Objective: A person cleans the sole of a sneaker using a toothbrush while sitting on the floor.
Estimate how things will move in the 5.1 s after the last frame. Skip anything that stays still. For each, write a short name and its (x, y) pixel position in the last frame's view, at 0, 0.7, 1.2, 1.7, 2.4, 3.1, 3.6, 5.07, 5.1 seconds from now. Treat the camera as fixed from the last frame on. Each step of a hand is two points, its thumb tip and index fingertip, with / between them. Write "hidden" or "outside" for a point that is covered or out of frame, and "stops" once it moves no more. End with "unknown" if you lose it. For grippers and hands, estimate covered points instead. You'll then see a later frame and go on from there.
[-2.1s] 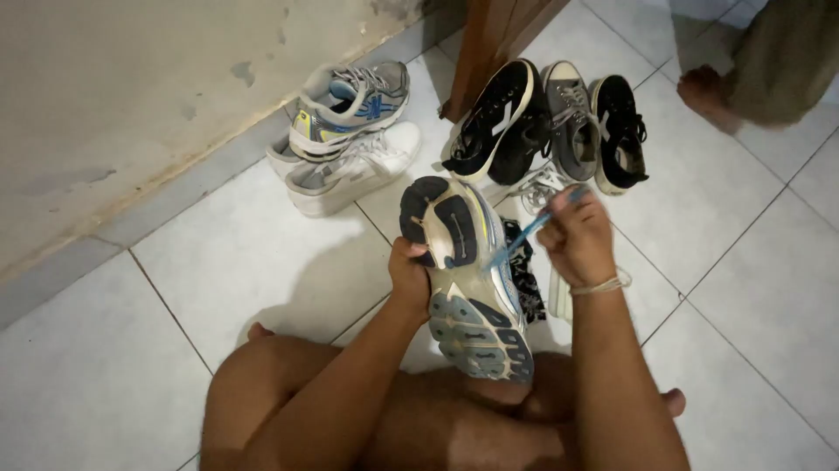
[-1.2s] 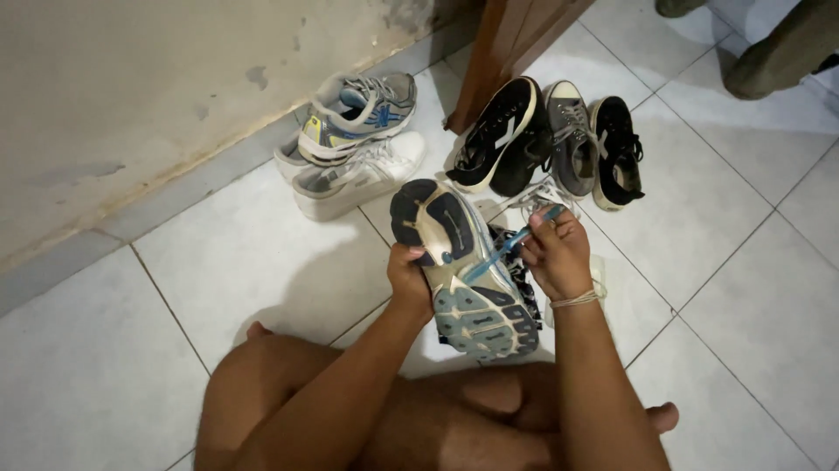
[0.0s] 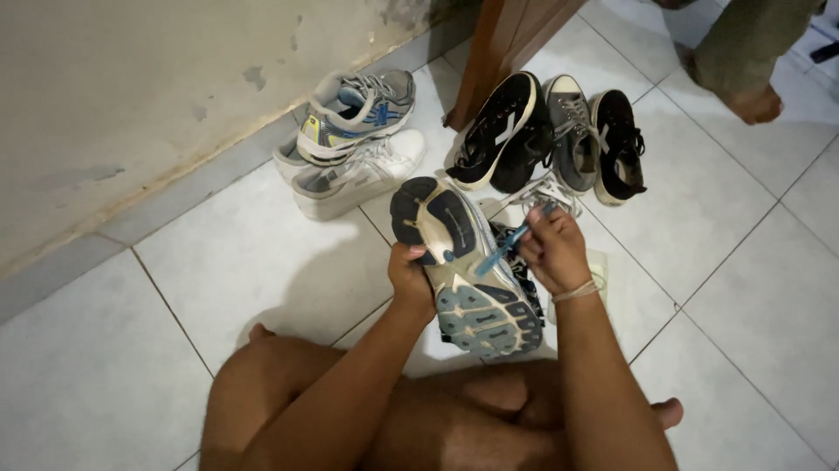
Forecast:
grey and blue running sneaker: (463, 268) (466, 267) (469, 268) (474, 260) (461, 249) (459, 246) (447, 243) (466, 259) (466, 258)
blue toothbrush: (516, 237) (522, 241) (526, 236) (516, 237) (525, 222) (500, 238) (485, 246) (516, 231) (519, 229)
left hand: (416, 253)/(436, 224) (418, 252)/(441, 231) (425, 253)/(444, 235) (441, 254)/(449, 221) (432, 241)/(418, 232) (434, 237)/(419, 232) (432, 231)/(409, 233) (430, 232)/(449, 222) (431, 230)/(449, 220)
right hand: (535, 208)/(545, 222) (541, 210)/(548, 215) (545, 210)/(558, 217) (533, 208)/(545, 211) (545, 198)/(554, 208) (515, 219)/(538, 216) (486, 233)/(510, 230) (529, 212)/(548, 212) (539, 206)/(557, 207)

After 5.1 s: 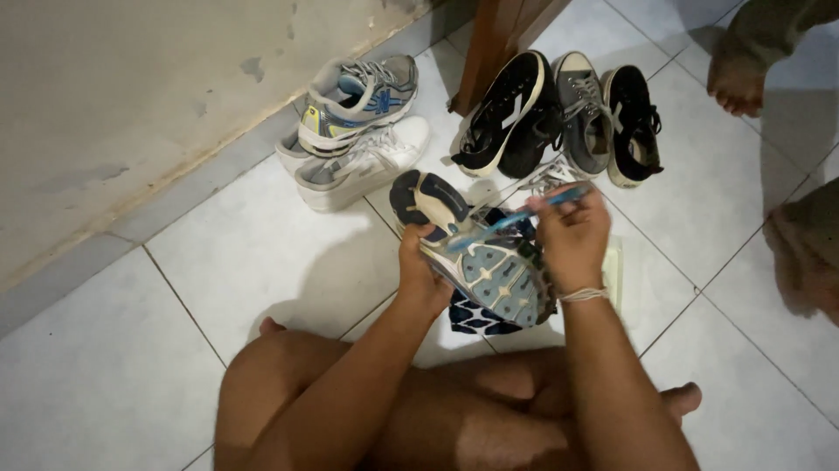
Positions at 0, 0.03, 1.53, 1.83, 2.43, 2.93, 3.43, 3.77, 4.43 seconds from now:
blue toothbrush: (518, 218) (520, 216) (512, 222) (507, 227) (521, 221) (530, 211) (503, 230) (510, 229) (519, 219)
left hand: (429, 222)/(449, 211) (430, 221)/(449, 210) (438, 227)/(450, 220) (447, 227)/(437, 226) stops
right hand: (530, 199)/(550, 198) (541, 192)/(559, 193) (530, 196)/(544, 196) (527, 199)/(539, 199) (540, 197)/(554, 204) (557, 185)/(572, 197) (518, 207)/(539, 209) (533, 199)/(552, 207) (537, 188)/(549, 196)

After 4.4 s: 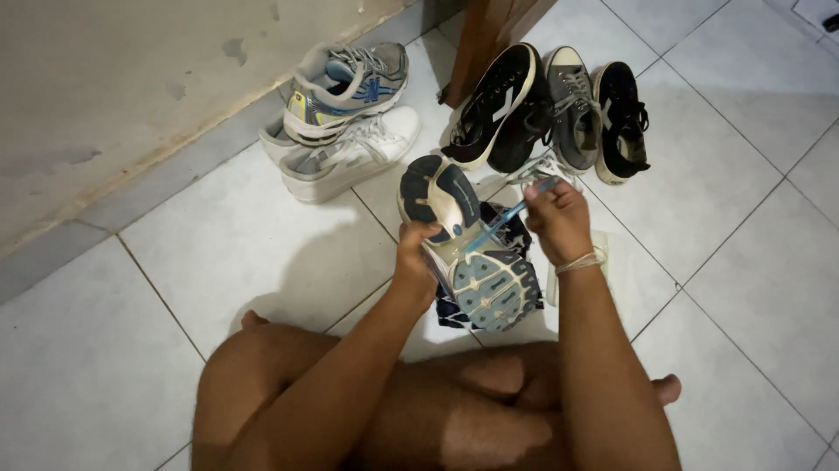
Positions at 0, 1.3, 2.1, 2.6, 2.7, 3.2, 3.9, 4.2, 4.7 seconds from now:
grey and blue running sneaker: (465, 243) (463, 238) (468, 240) (464, 242) (466, 241) (446, 235) stops
blue toothbrush: (510, 215) (522, 201) (502, 223) (512, 214) (498, 229) (491, 218) (492, 231) (503, 235) (556, 225)
left hand: (435, 224)/(426, 218) (432, 222)/(429, 214) (437, 229)/(434, 218) (437, 227)/(425, 218) (440, 225)/(426, 213) (436, 213)/(398, 233) (440, 213)/(404, 233) (441, 208)/(400, 233) (385, 222)/(400, 198)
right hand: (529, 184)/(541, 192) (545, 178)/(557, 191) (519, 198)/(539, 205) (535, 191)/(549, 196) (516, 199)/(533, 200) (511, 197)/(530, 197) (491, 214)/(513, 216) (505, 217)/(522, 225) (598, 199)/(614, 210)

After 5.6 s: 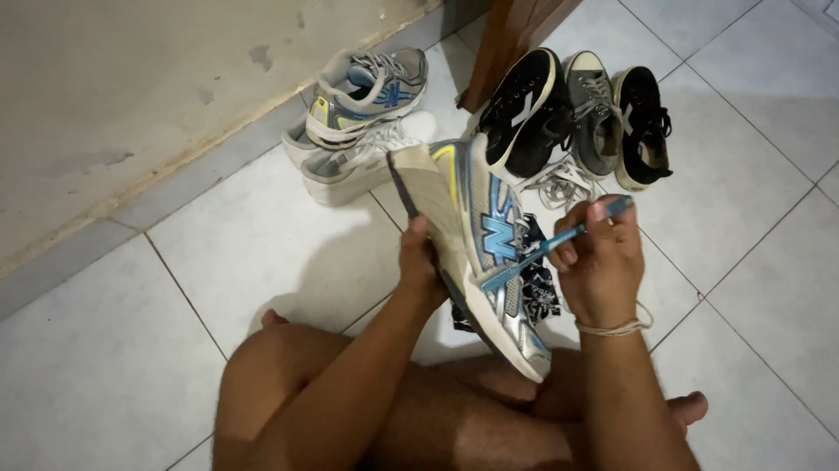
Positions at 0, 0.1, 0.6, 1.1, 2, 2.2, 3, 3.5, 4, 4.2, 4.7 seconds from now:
grey and blue running sneaker: (477, 253) (480, 260) (495, 280) (492, 280) (495, 283) (498, 282) (498, 284) (496, 282) (492, 284) (495, 284) (500, 285)
blue toothbrush: (556, 243) (562, 244) (576, 226) (576, 226) (568, 240) (600, 222) (616, 221) (593, 229) (565, 242) (609, 227) (623, 226)
left hand: (417, 219)/(440, 204) (448, 217)/(445, 208) (492, 251)/(492, 242) (459, 211)/(485, 228) (469, 219)/(495, 218) (466, 224)/(496, 224) (467, 223)/(493, 212) (467, 222)/(493, 217) (466, 226)/(489, 227) (466, 225)/(493, 227) (467, 225)/(498, 221)
right hand: (603, 205)/(602, 207) (608, 205)/(609, 198) (617, 198)/(616, 197) (613, 200)/(619, 200) (599, 211)/(606, 206) (647, 191)/(649, 182) (680, 193)/(679, 185) (640, 191)/(643, 185) (594, 212)/(596, 196) (658, 200)/(668, 194) (671, 197)/(680, 195)

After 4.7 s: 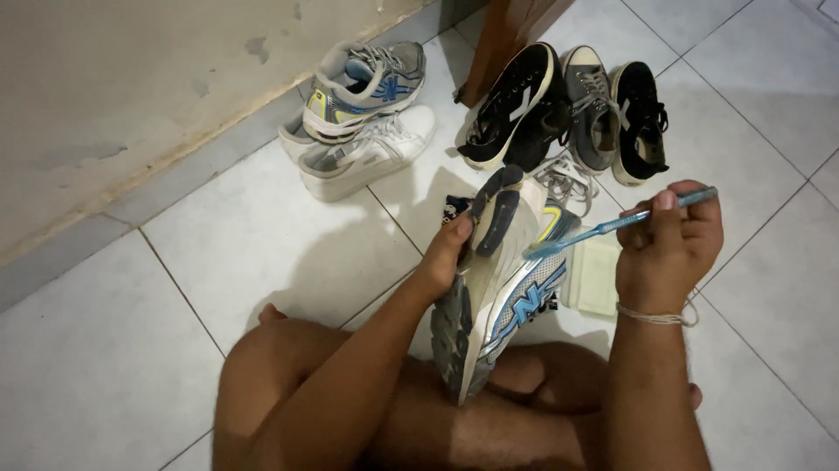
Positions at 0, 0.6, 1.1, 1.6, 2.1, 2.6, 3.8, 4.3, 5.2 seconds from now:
blue toothbrush: (620, 224) (594, 226) (587, 230) (570, 246) (618, 218) (630, 211) (602, 215) (626, 205) (618, 213)
left hand: (467, 222)/(497, 218) (468, 223)/(484, 233) (466, 222)/(490, 222) (471, 222)/(493, 226) (464, 231)/(495, 216) (496, 283)/(507, 222) (497, 289)/(506, 227) (499, 284)/(503, 229) (492, 280)/(498, 221)
right hand: (668, 195)/(677, 193) (636, 196)/(645, 190) (621, 208)/(628, 202) (600, 224)/(614, 217) (673, 193)/(669, 194) (688, 189)/(685, 194) (657, 189)/(650, 198) (682, 181)/(676, 189) (679, 185)/(676, 194)

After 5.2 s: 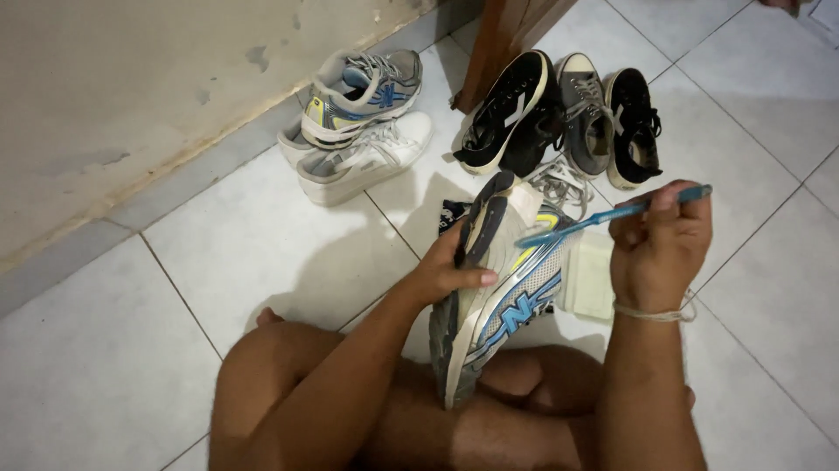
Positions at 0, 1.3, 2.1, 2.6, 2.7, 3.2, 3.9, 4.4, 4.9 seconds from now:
blue toothbrush: (613, 216) (561, 239) (602, 211) (586, 220) (574, 232) (610, 216) (564, 234) (591, 221) (557, 240)
left hand: (489, 282)/(495, 225) (466, 234)/(493, 217) (461, 232)/(488, 216) (459, 232)/(487, 217) (460, 233)/(487, 217) (457, 232)/(482, 217) (459, 233)/(488, 218) (456, 231)/(481, 218) (463, 231)/(486, 215)
right hand: (672, 189)/(670, 197) (596, 206)/(609, 208) (662, 190)/(662, 193) (638, 195)/(640, 198) (614, 200)/(620, 205) (673, 193)/(674, 195) (606, 201)/(609, 199) (640, 190)/(643, 188) (595, 205)/(601, 204)

